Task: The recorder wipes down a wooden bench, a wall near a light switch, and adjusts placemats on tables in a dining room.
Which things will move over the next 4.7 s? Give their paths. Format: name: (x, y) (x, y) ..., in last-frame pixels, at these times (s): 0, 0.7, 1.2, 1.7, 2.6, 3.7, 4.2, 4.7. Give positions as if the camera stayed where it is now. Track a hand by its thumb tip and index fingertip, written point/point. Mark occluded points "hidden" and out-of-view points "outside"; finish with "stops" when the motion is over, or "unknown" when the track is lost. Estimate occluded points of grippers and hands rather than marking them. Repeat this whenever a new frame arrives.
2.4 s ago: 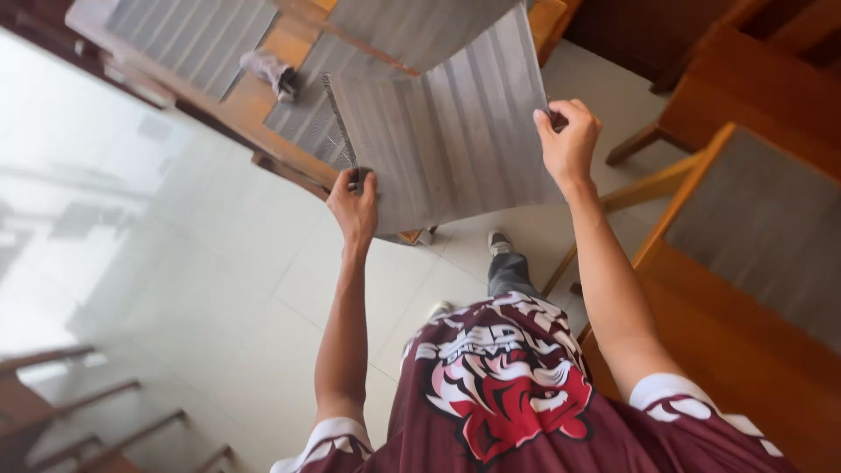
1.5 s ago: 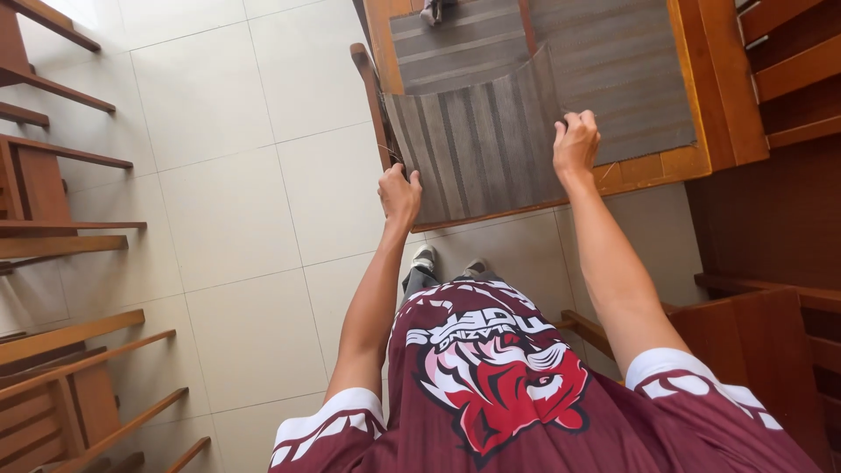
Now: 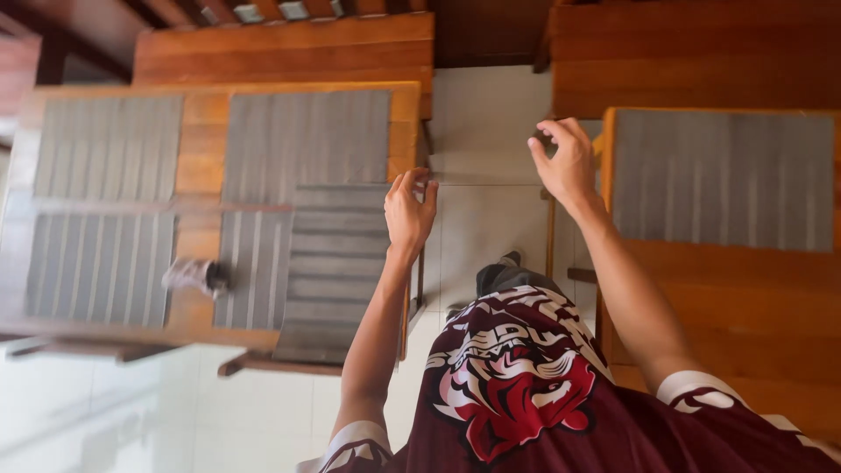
gray striped placemat: (723, 179) (723, 179) (723, 179) (721, 174) (740, 102) (447, 46) (329, 171) (273, 249)
left hand: (433, 181)/(424, 171) (687, 97)/(688, 87) (746, 120)/(752, 114) (711, 110)/(723, 95) (712, 55)/(712, 52) (414, 87)/(410, 89) (314, 212)/(310, 214) (302, 275)/(300, 281)
right hand: (530, 142)/(538, 128) (780, 132)/(799, 126) (762, 182)/(774, 189) (713, 223)/(709, 236) (750, 136)/(741, 150) (495, 49)/(506, 48) (356, 139)/(359, 131) (272, 203)/(270, 194)

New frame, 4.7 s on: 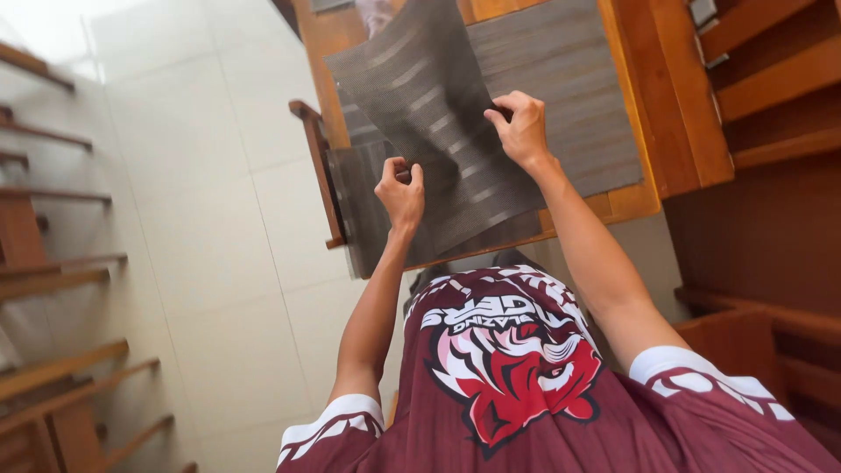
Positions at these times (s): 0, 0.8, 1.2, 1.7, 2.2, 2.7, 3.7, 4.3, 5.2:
gray striped placemat: (434, 127) (418, 201) (427, 197) (434, 199) (434, 199) (434, 199) hidden hidden hidden
left hand: (415, 167)/(407, 165) (465, 233)/(459, 241) (468, 237)/(463, 249) (439, 236)/(437, 248) (383, 277)/(368, 277) outside outside outside outside
right hand: (486, 113)/(495, 106) (436, 156)/(433, 148) (422, 148)/(422, 142) (434, 149)/(424, 118) (388, 255)/(364, 244) outside outside outside outside

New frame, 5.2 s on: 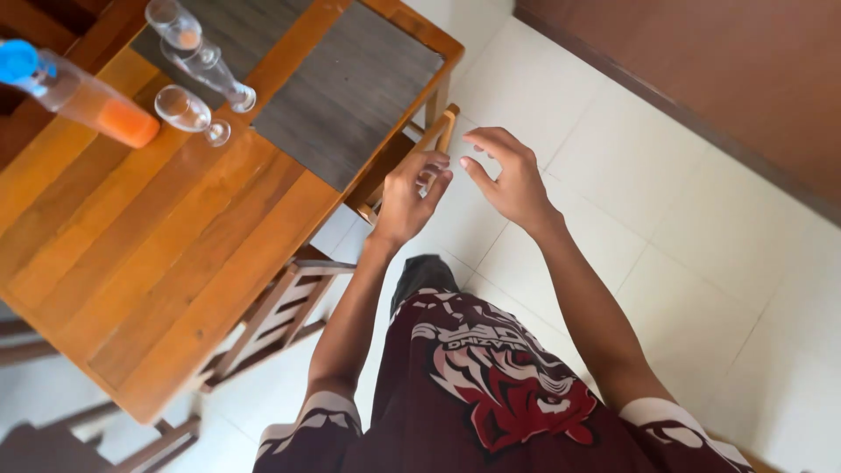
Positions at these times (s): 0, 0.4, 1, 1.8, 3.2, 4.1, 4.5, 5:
gray striped placemat: (347, 95) (347, 95) (347, 95) (349, 96) (340, 78) (306, 199) (351, 404) outside
left hand: (450, 172)/(445, 156) (417, 85)/(410, 74) (344, 20)/(336, 19) (305, 147)/(286, 156) (296, 121)/(297, 127) (306, 286)/(303, 291) outside outside
right hand: (463, 158)/(466, 134) (429, 62)/(425, 42) (347, 10)/outside (392, 27)/(395, 12) (376, 12)/(378, 11) (294, 113)/(294, 109) (300, 328)/(298, 322) outside

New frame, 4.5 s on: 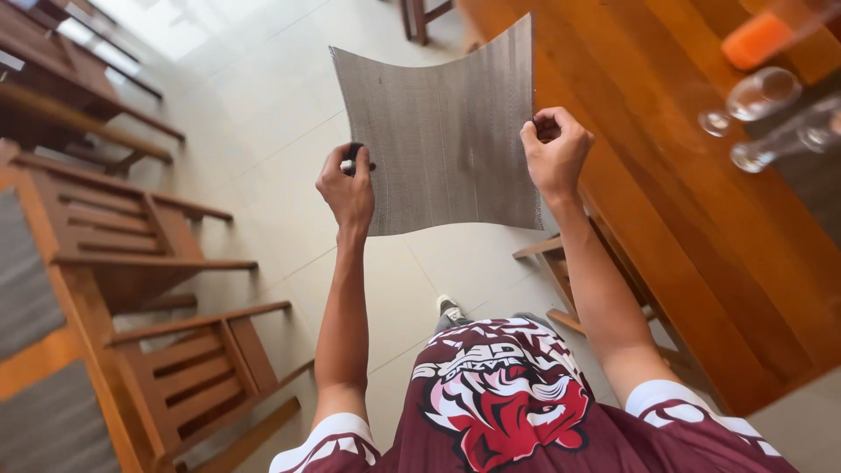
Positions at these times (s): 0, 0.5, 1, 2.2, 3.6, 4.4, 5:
gray striped placemat: (444, 145) (330, 116) outside outside outside outside outside
left hand: (363, 149)/(362, 147) (251, 129)/(250, 131) outside outside outside outside outside
right hand: (530, 122)/(535, 122) (393, 66)/(399, 63) outside outside outside outside outside

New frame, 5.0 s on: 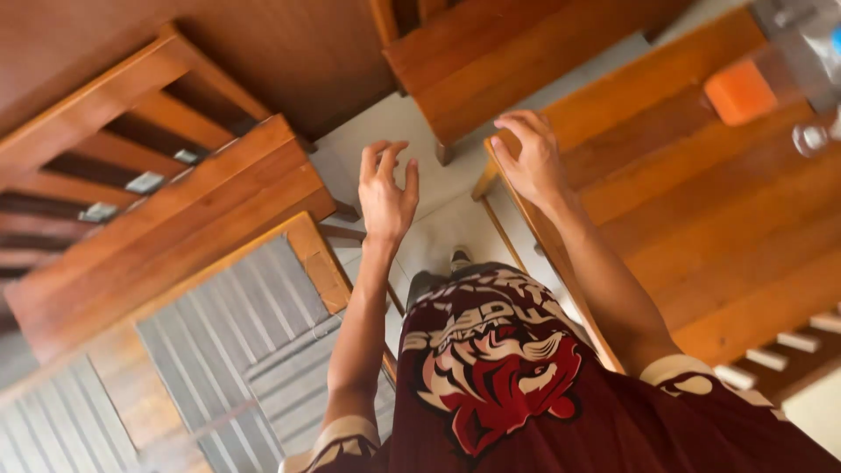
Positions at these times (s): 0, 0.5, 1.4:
left hand: (410, 162)/(402, 145) (578, 156)/(597, 139) (829, 469)/outside
right hand: (495, 140)/(498, 125) (618, 180)/(631, 168) outside

